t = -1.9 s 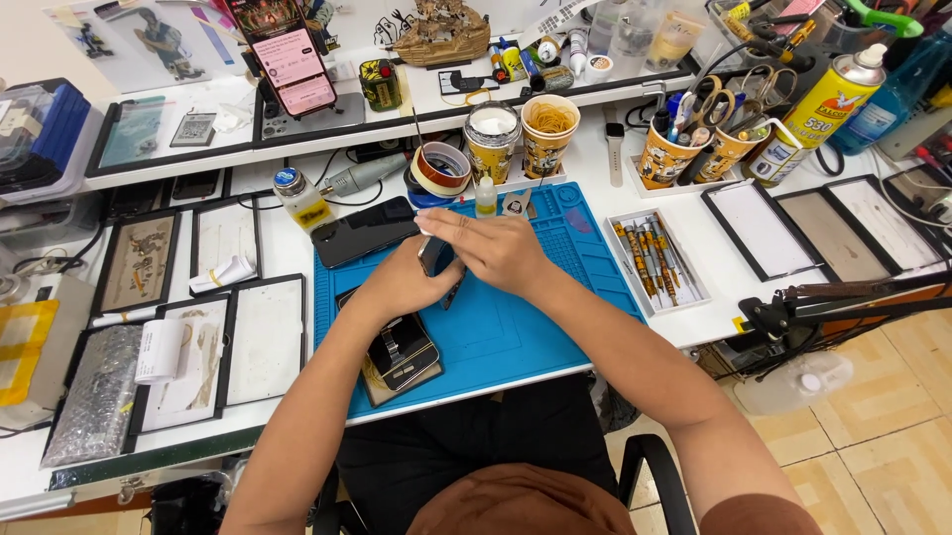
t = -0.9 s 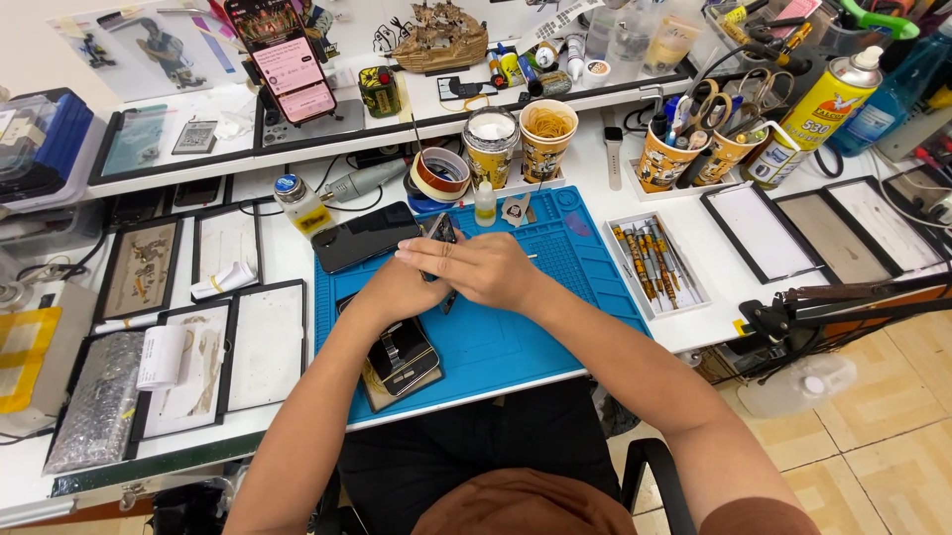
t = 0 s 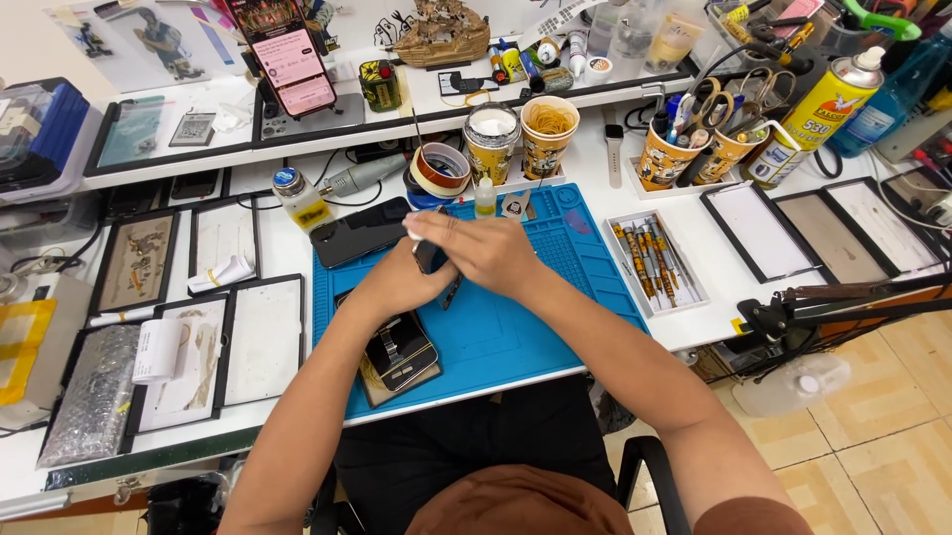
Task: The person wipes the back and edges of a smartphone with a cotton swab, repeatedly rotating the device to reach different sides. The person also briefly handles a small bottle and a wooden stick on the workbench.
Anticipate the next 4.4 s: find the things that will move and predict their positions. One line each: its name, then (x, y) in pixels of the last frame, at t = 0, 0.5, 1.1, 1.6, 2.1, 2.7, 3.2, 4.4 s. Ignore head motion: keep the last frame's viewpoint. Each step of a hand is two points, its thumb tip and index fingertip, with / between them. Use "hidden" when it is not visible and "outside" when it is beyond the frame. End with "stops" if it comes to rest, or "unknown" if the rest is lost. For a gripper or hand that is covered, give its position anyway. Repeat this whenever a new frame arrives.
left hand: (452, 260)/(455, 265) (454, 258)/(457, 264) (448, 266)/(451, 257) (441, 270)/(443, 272) (453, 260)/(456, 256) (454, 258)/(455, 262) (457, 262)/(452, 266) (465, 257)/(474, 247)
right hand: (441, 235)/(409, 228) (448, 227)/(416, 219) (436, 248)/(402, 246) (426, 254)/(394, 253) (436, 242)/(402, 237) (448, 228)/(415, 221) (438, 244)/(408, 237) (924, 20)/(921, 49)

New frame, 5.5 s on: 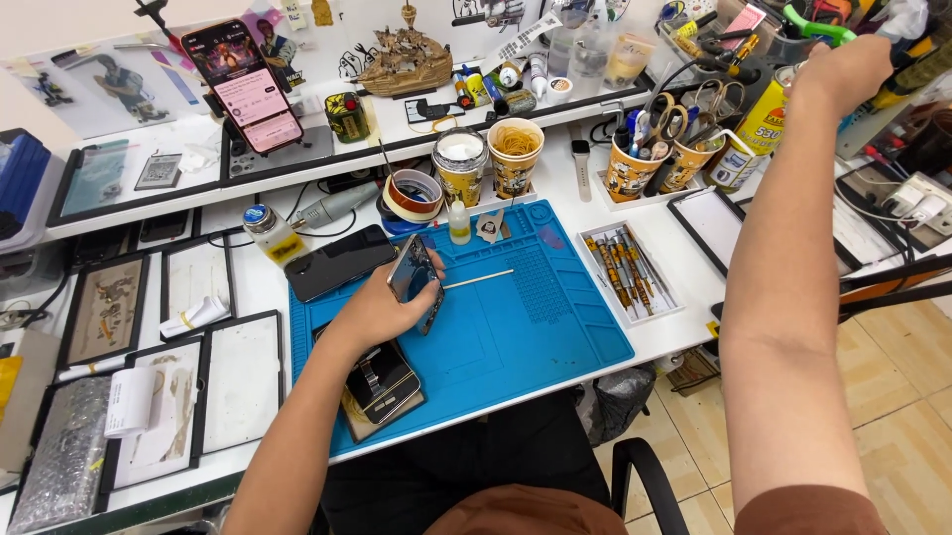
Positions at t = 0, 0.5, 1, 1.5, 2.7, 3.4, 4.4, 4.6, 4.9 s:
opened smartphone: (416, 276) (416, 279) (417, 279) (413, 269) (404, 283) (399, 283) (384, 300) (384, 291) (385, 290)
small white cotton wad: hidden hidden hidden hidden (419, 244) (416, 249) (392, 251) (369, 306) (376, 295)
left hand: (438, 280)/(447, 270) (437, 284)/(446, 275) (439, 284)/(446, 278) (440, 272)/(444, 261) (400, 241)/(418, 280) (397, 236)/(409, 283) (403, 246)/(416, 285) stops
right hand: (823, 46)/(838, 58) (842, 48)/(845, 51) (807, 73)/(824, 57) (859, 24)/(859, 44) (427, 241)/(406, 233) (424, 248)/(403, 239) (414, 262)/(390, 253) (389, 306)/(364, 306) (397, 302)/(372, 298)

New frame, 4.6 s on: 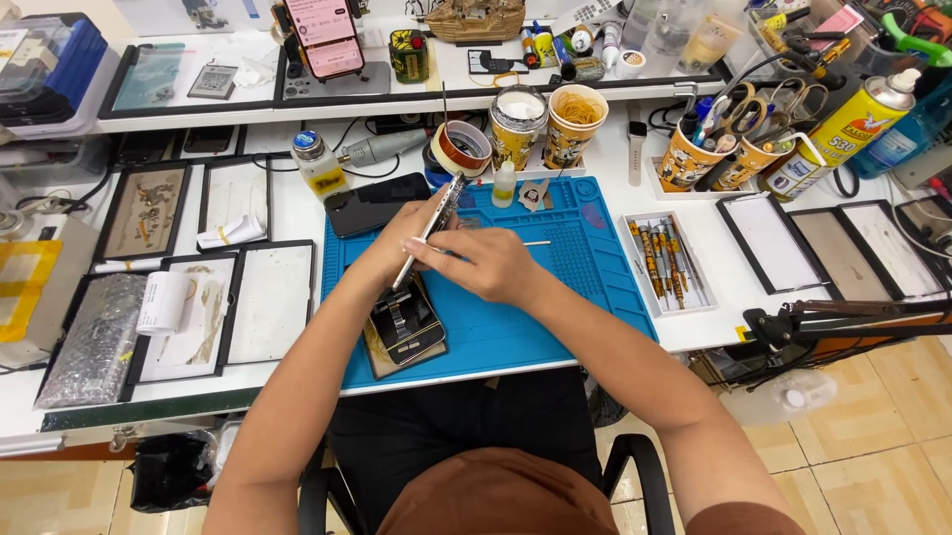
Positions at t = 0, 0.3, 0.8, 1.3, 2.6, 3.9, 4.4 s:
small white cotton wad: (418, 242) (425, 233) (408, 252) (389, 276) (413, 244) (437, 217) (423, 248)
right hand: (436, 246)/(414, 241) (444, 244)/(422, 234) (429, 264)/(399, 254) (422, 275)/(391, 267) (442, 244)/(412, 231) (444, 246)/(423, 232) (439, 248)/(416, 237)

